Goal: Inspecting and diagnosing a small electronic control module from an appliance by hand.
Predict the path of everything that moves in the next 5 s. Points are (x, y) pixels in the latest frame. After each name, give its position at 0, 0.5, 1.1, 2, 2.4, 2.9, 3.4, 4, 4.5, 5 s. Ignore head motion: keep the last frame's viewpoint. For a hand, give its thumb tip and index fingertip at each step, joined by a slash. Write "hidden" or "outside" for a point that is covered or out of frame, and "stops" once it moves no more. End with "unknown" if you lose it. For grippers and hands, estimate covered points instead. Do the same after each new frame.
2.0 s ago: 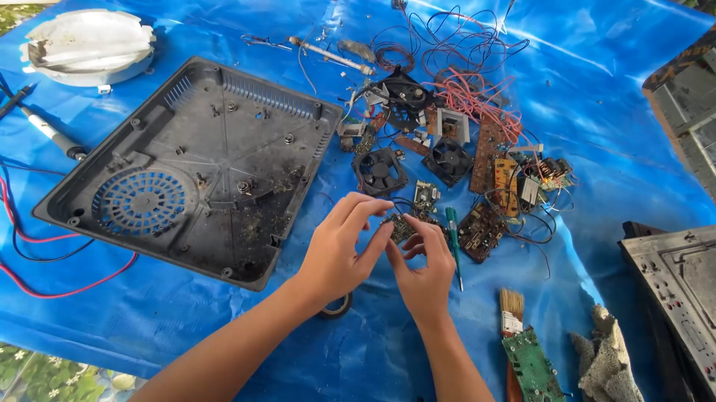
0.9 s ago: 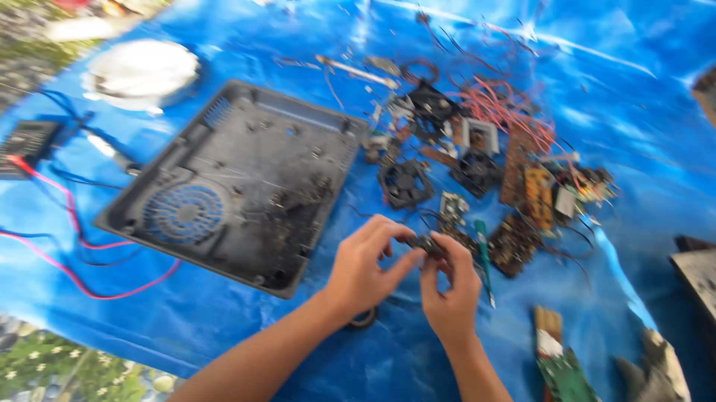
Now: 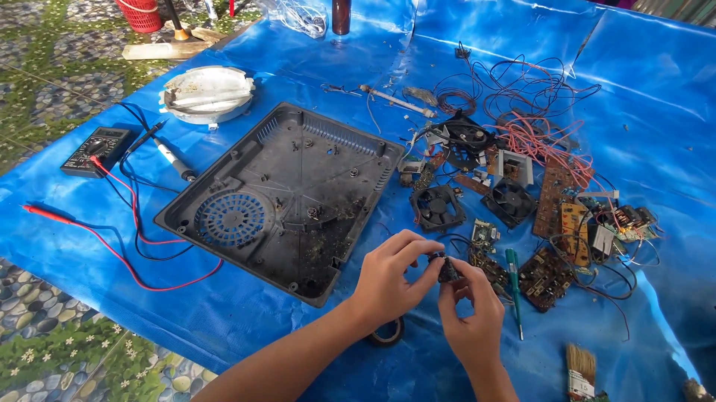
left hand: (442, 261)/(443, 249) (435, 256)/(438, 254) (431, 255)/(434, 253) (439, 267)/(442, 262) stops

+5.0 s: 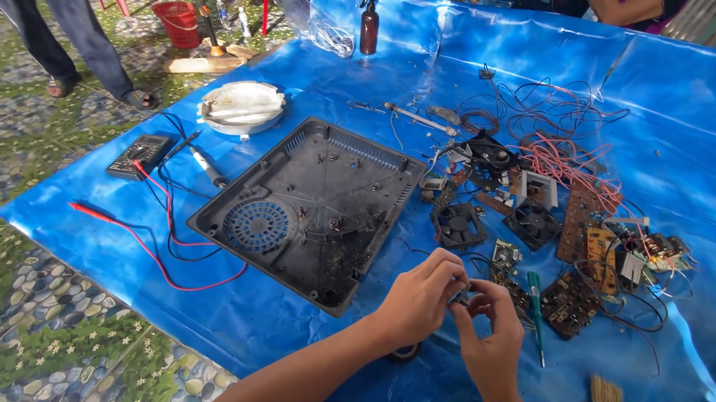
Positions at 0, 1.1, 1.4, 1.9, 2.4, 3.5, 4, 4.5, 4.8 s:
small dark circuit module with copper coil: (461, 296) (492, 289) (480, 287) (479, 274) (479, 284) stops
left hand: (461, 282)/(461, 282) (464, 283)/(479, 274) (475, 305)/(477, 269) (466, 281)/(478, 274) (465, 281)/(474, 276) (467, 283)/(465, 281) stops
right hand: (456, 303)/(470, 282) (507, 297)/(494, 270) (495, 297)/(491, 276) (491, 295)/(495, 277) (480, 299)/(483, 285) (483, 303)/(479, 292) (487, 301)/(488, 278) (488, 300)/(481, 278) (485, 302)/(480, 279)

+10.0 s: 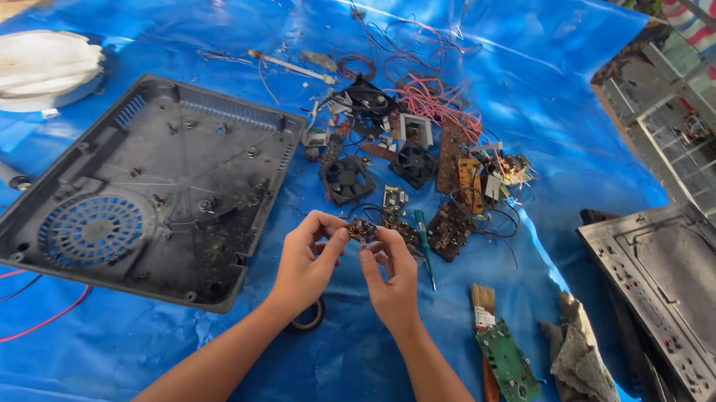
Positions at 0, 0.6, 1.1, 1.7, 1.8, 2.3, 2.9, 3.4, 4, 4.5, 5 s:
left hand: (346, 232)/(347, 233) (360, 243)/(363, 217) (359, 241)/(359, 226) (359, 243)/(359, 222) (360, 242)/(361, 224) (361, 242)/(364, 225) (362, 244)/(356, 233) (360, 243)/(359, 224) (362, 250)/(354, 232) stops
right hand: (364, 253)/(368, 233) (369, 246)/(382, 220) (358, 256)/(381, 225) (377, 247)/(367, 230) (377, 248)/(369, 232) (375, 246)/(367, 231) (382, 242)/(369, 231) (371, 249)/(370, 233) (373, 244)/(371, 231) stops

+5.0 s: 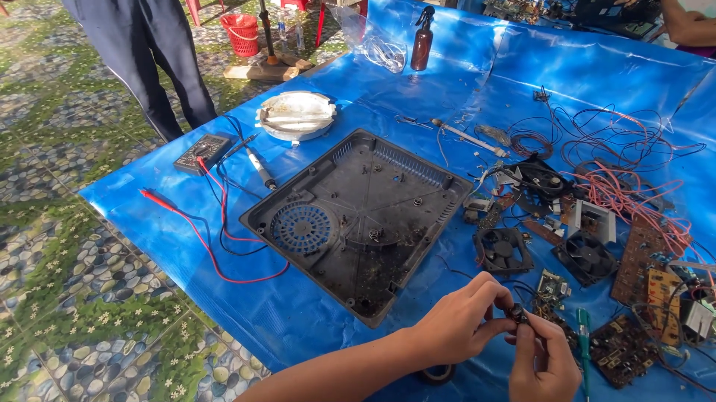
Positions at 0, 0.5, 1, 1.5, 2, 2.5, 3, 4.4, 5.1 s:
small dark circuit module with copper coil: (517, 315) (514, 315) (517, 314) (515, 313) (515, 313) (515, 313) (517, 315) (528, 317) (534, 322)
left hand: (513, 324)/(508, 306) (510, 325)/(503, 308) (514, 322)/(503, 312) (512, 323)/(509, 305) (509, 322)/(507, 306) (509, 322)/(508, 305) (510, 325)/(509, 306) (521, 322)/(526, 307) (524, 326)/(537, 312)
right hand: (522, 325)/(524, 313) (521, 324)/(521, 313) (522, 326)/(525, 313) (521, 326)/(522, 314) (519, 326)/(519, 314) (518, 326)/(520, 313) (519, 326)/(522, 314) (529, 333)/(532, 307) (543, 337)/(534, 304)

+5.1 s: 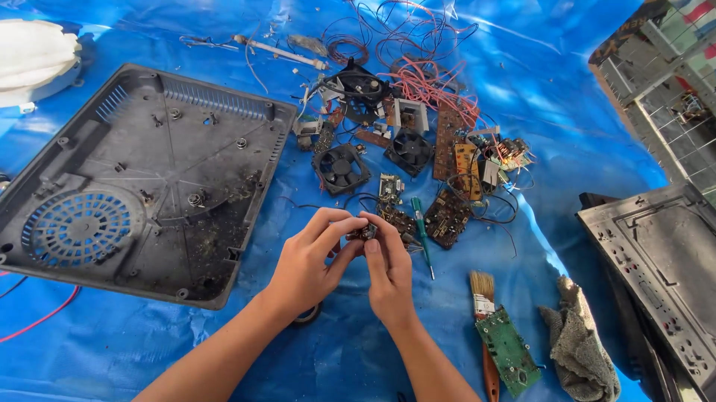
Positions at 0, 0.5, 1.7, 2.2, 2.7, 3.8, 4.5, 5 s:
right hand: (377, 242)/(365, 214) (373, 245)/(366, 213) (379, 235)/(363, 219) (376, 238)/(360, 221) (377, 235)/(361, 219) (385, 232)/(380, 209) (375, 237)/(368, 214) (374, 239)/(370, 215)

